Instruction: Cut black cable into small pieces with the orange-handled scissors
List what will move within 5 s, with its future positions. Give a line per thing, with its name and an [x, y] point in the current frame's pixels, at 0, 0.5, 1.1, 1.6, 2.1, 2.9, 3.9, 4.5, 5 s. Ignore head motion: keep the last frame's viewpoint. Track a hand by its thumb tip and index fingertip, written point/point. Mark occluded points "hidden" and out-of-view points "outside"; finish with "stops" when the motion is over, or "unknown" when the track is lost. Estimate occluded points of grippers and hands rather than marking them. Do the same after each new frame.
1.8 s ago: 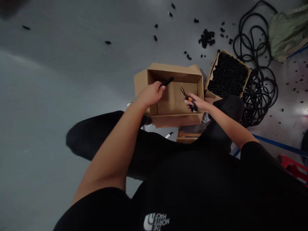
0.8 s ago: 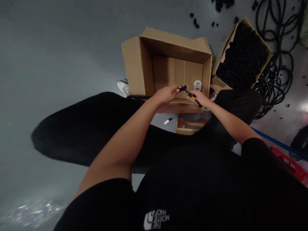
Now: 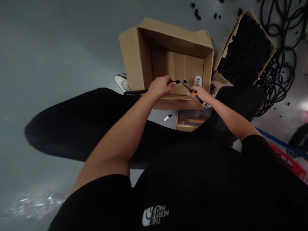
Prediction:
long black cable: [173, 82] [179, 85] [183, 85] [176, 85] [181, 84] [175, 82] [181, 86] [183, 87] [176, 82]
left hand: [174, 85]/[174, 84] [181, 88]/[179, 85] [180, 86]/[181, 89] [179, 89]/[175, 80] [181, 87]/[181, 86] [176, 87]/[175, 80] [178, 86]/[179, 88] [180, 91]/[184, 89] [177, 85]/[175, 81]
right hand: [183, 94]/[189, 94] [177, 92]/[186, 94] [180, 92]/[190, 91] [180, 96]/[189, 92] [178, 90]/[189, 89] [180, 94]/[190, 92] [180, 92]/[191, 91] [181, 91]/[191, 89] [181, 96]/[190, 91]

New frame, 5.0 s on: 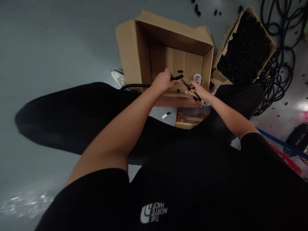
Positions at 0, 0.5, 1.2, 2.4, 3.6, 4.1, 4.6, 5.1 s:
long black cable: [175, 78] [178, 79] [182, 80] [178, 75] [181, 80] [182, 82] [177, 76] [181, 79]
right hand: [180, 93]/[189, 88] [180, 84]/[192, 85] [180, 85]/[192, 84] [179, 85]/[191, 84] [178, 85]/[190, 85] [178, 86]/[190, 85] [179, 88]/[190, 86] [179, 83]/[190, 85]

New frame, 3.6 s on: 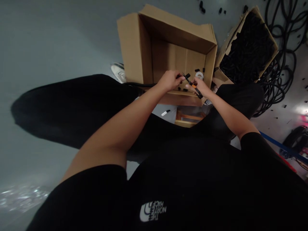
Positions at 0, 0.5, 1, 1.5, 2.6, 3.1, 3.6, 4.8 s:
long black cable: [183, 78] [184, 80] [179, 74] [183, 77] [175, 70] [182, 77] hidden [176, 76]
left hand: [184, 78]/[182, 81] [185, 77]/[183, 85] [180, 77]/[178, 67] [184, 79]/[184, 79] [180, 75]/[177, 67] [183, 80]/[183, 79] unknown

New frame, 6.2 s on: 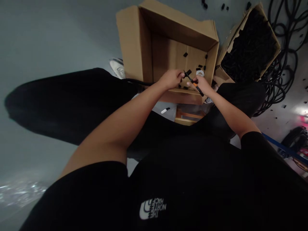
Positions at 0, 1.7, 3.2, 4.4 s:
long black cable: [184, 75] [186, 76] [184, 74] [177, 77]
left hand: [183, 76]/[183, 80] [187, 76]/[184, 81] [185, 76]/[183, 78] [186, 73]/[181, 68]

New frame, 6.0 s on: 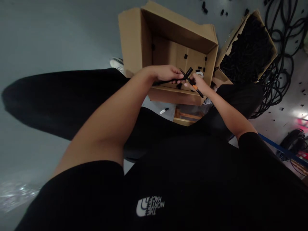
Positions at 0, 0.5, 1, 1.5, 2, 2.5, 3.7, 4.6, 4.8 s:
orange-handled scissors: [193, 85] [189, 80] [196, 78] [193, 85] stops
long black cable: [184, 78] [144, 74] hidden [182, 70] [184, 78] [178, 81] [183, 82] [180, 76] [183, 78]
right hand: [178, 83]/[191, 81] [173, 77]/[187, 76] [183, 76]/[195, 76] [182, 86]/[193, 83] [179, 82]/[192, 84] [180, 84]/[192, 85] [181, 81]/[193, 84] [179, 81]/[191, 85] [180, 79]/[191, 84]

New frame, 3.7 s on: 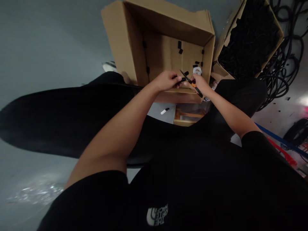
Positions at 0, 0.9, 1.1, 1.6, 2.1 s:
long black cable: [181, 80] [177, 74] [181, 76] [178, 75] [176, 73]
left hand: [184, 77]/[181, 82] [181, 77]/[178, 73] [181, 78]/[182, 78] [179, 76]/[176, 77] [178, 71]/[175, 67]

